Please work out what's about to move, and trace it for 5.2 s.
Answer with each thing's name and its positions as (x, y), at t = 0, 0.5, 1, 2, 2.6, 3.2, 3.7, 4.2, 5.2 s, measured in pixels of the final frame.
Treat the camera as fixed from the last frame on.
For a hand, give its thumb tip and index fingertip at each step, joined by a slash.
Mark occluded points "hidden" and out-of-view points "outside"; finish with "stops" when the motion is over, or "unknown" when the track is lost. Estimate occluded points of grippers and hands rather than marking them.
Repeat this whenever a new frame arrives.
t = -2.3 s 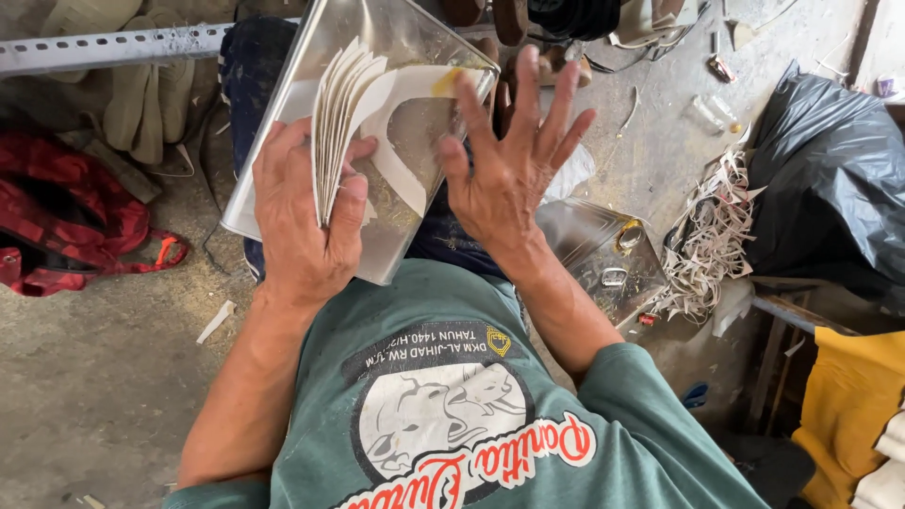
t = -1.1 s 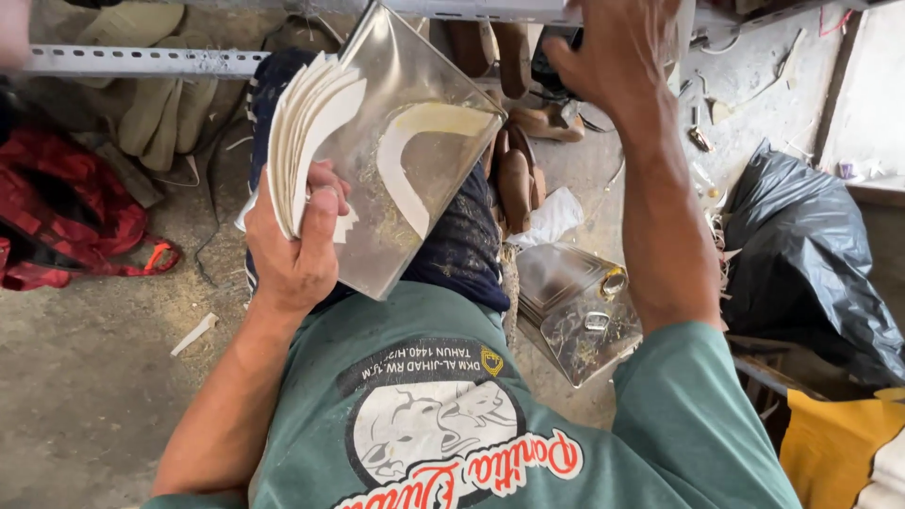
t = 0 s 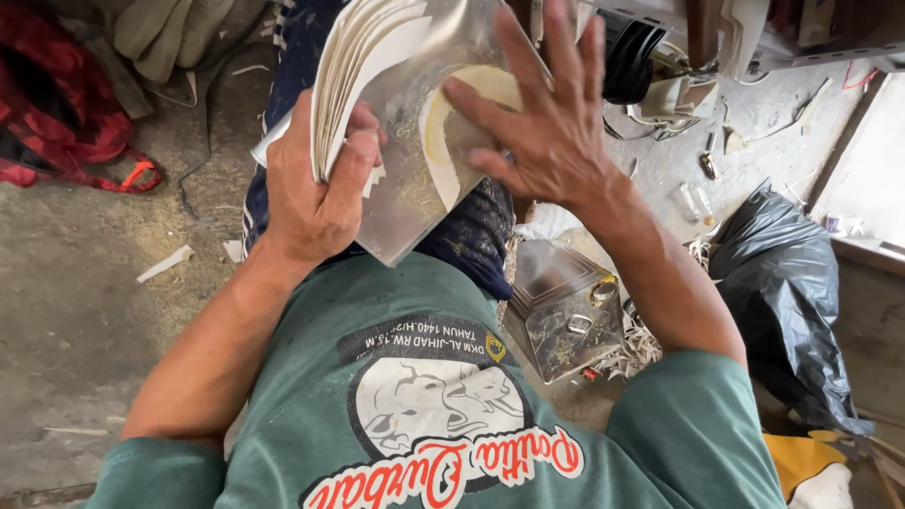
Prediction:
stack of white curved strips: (353, 71) (363, 66) (358, 68) (356, 55) (378, 76) (379, 74) (376, 80) (382, 81) (381, 71)
left hand: (363, 138)/(370, 121) (369, 133)/(374, 118) (366, 133)/(369, 117) (367, 126)/(380, 127) (401, 144)/(396, 160) (402, 144)/(397, 152) (398, 144)/(397, 158) (403, 144)/(401, 158) (404, 131)/(401, 144)
right hand: (469, 178)/(445, 91) outside unknown

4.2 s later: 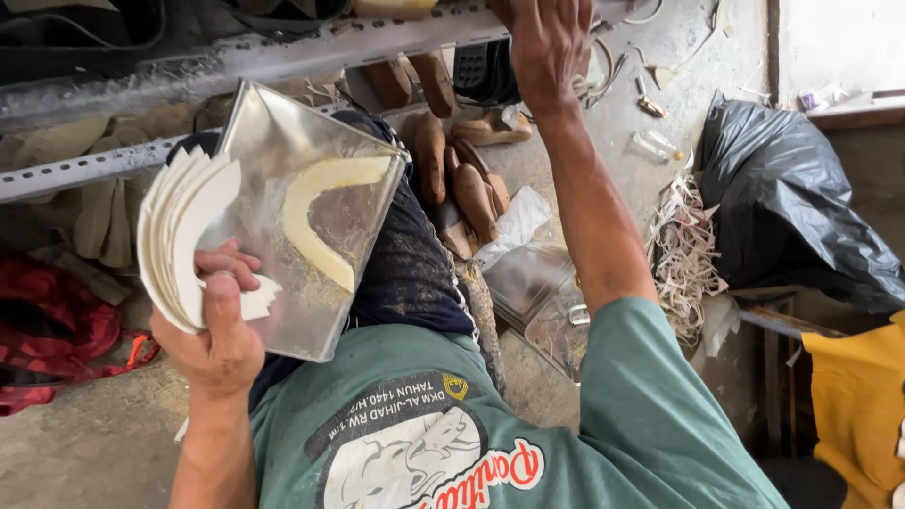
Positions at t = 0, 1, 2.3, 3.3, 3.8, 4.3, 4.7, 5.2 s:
stack of white curved strips: (181, 233) (179, 224) (147, 287) (119, 257) (216, 301) (274, 360) (45, 280) (17, 263)
stack of flat white tapered cutouts: hidden hidden (297, 288) (494, 36) (500, 29) (506, 21) hidden hidden
flat white tapered cutout: hidden hidden hidden hidden hidden hidden (473, 94) (313, 239)
left hand: (221, 276)/(245, 279) (217, 264)/(240, 268) (241, 320)/(212, 333) (199, 283)/(206, 290) (272, 341)/(232, 335) (292, 422)/(308, 357) (123, 320)/(124, 271) (58, 288)/(115, 293)
right hand: outside outside (349, 323)/(332, 345) (547, 20)/(573, 12) unknown

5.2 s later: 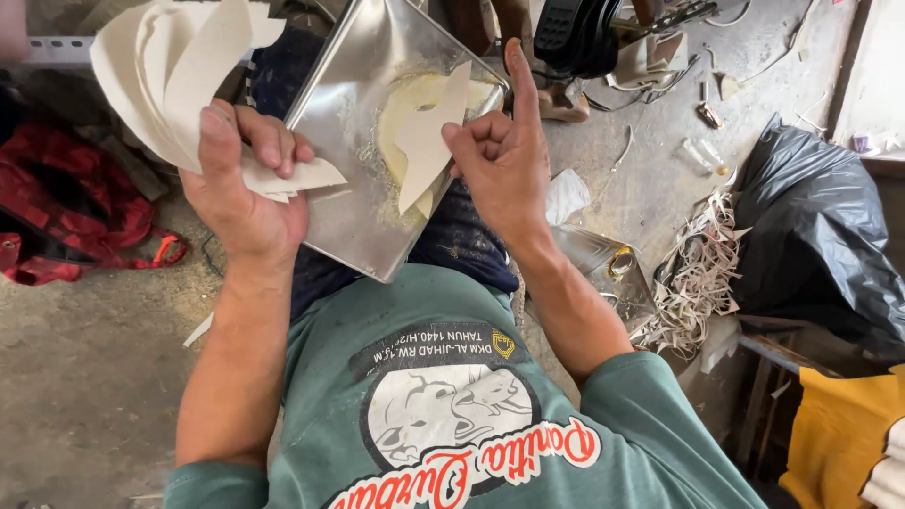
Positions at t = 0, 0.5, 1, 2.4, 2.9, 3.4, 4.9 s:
stack of white curved strips: (177, 82) (212, 78) (226, 75) (306, 97) (379, 124) (377, 120) (267, 68)
left hand: (214, 116)/(244, 144) (286, 127)/(272, 134) (295, 125)/(284, 137) (364, 162)/(368, 157) (410, 182)/(402, 152) (409, 176)/(404, 145) (294, 124)/(316, 123)
right hand: (450, 128)/(518, 49) (454, 135)/(520, 51) (455, 125)/(527, 52) outside (465, 141)/(449, 100) (457, 206)/(435, 155) outside

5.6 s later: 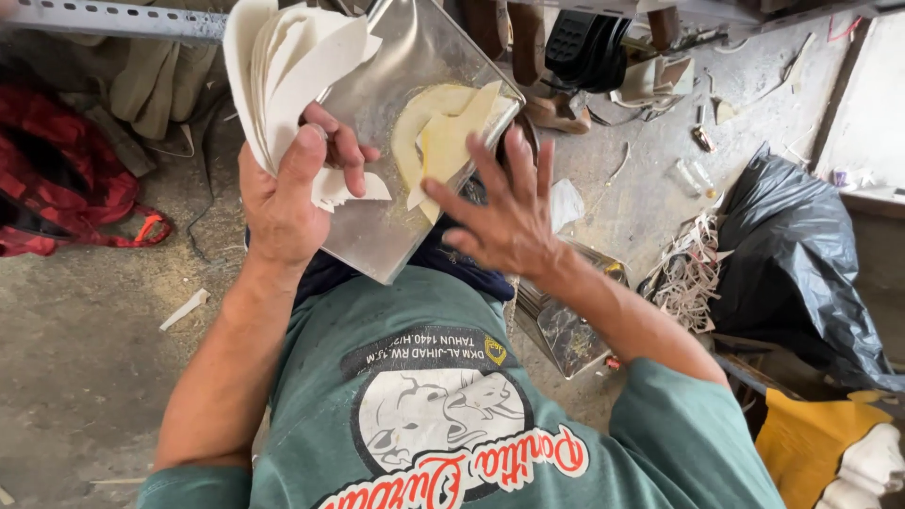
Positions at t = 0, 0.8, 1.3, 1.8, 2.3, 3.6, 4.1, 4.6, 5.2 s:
stack of white curved strips: (283, 73) (295, 75) (299, 81) (288, 90) (264, 89) (275, 87) (279, 77) stops
flat white tapered cutout: (451, 143) (451, 143) (451, 143) (438, 166) (522, 79) (455, 151) stops
left hand: (318, 138)/(339, 131) (324, 133)/(341, 130) (329, 135)/(345, 132) (318, 142)/(340, 134) (303, 142)/(322, 133) (310, 138)/(326, 136) (312, 141)/(335, 114) (306, 132)/(320, 154) (308, 134)/(325, 158)
right hand: (448, 245)/(428, 182) (502, 177)/(468, 118) (472, 187)/(479, 119) (444, 143)/(446, 135) (535, 88)/(538, 96) (466, 178)/(458, 135) unknown

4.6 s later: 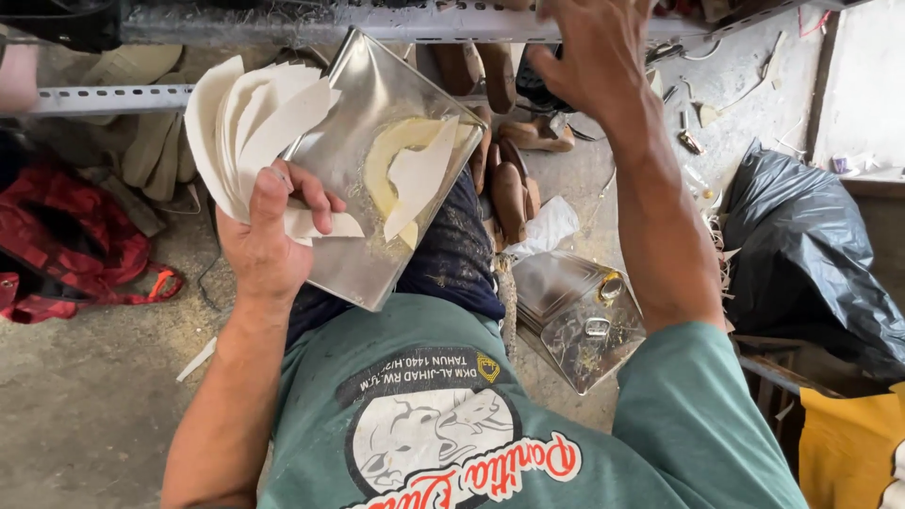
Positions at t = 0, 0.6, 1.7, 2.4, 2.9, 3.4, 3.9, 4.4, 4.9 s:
stack of white curved strips: (252, 127) (251, 132) (247, 131) (245, 128) (242, 141) (240, 145) (261, 135) (268, 137) (244, 146)
left hand: (271, 175)/(291, 194) (273, 177)/(295, 197) (270, 182)/(291, 194) (269, 173)/(292, 189) (268, 179)/(297, 197) (267, 181)/(302, 197) (276, 184)/(306, 177) (262, 185)/(319, 175) (286, 192)/(313, 169)
right hand: (537, 49)/(542, 22) (456, 170)/(449, 111) unknown

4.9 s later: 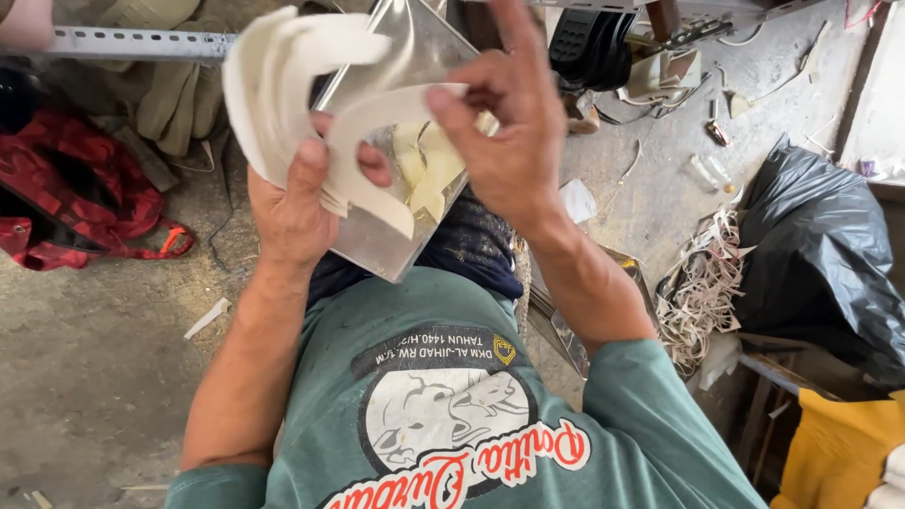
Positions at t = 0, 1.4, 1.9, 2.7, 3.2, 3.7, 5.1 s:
stack of white curved strips: (276, 92) (339, 84) (371, 98) (301, 90) (288, 82) (279, 80) (260, 101)
white U-shaped strip: (353, 127) (418, 108) (416, 110) (409, 117) stops
left hand: (319, 144)/(344, 124) (360, 138)/(398, 145) (393, 146)/(405, 149) (336, 139)/(370, 153) (320, 136)/(346, 163) (316, 130)/(356, 156) (299, 130)/(346, 149)

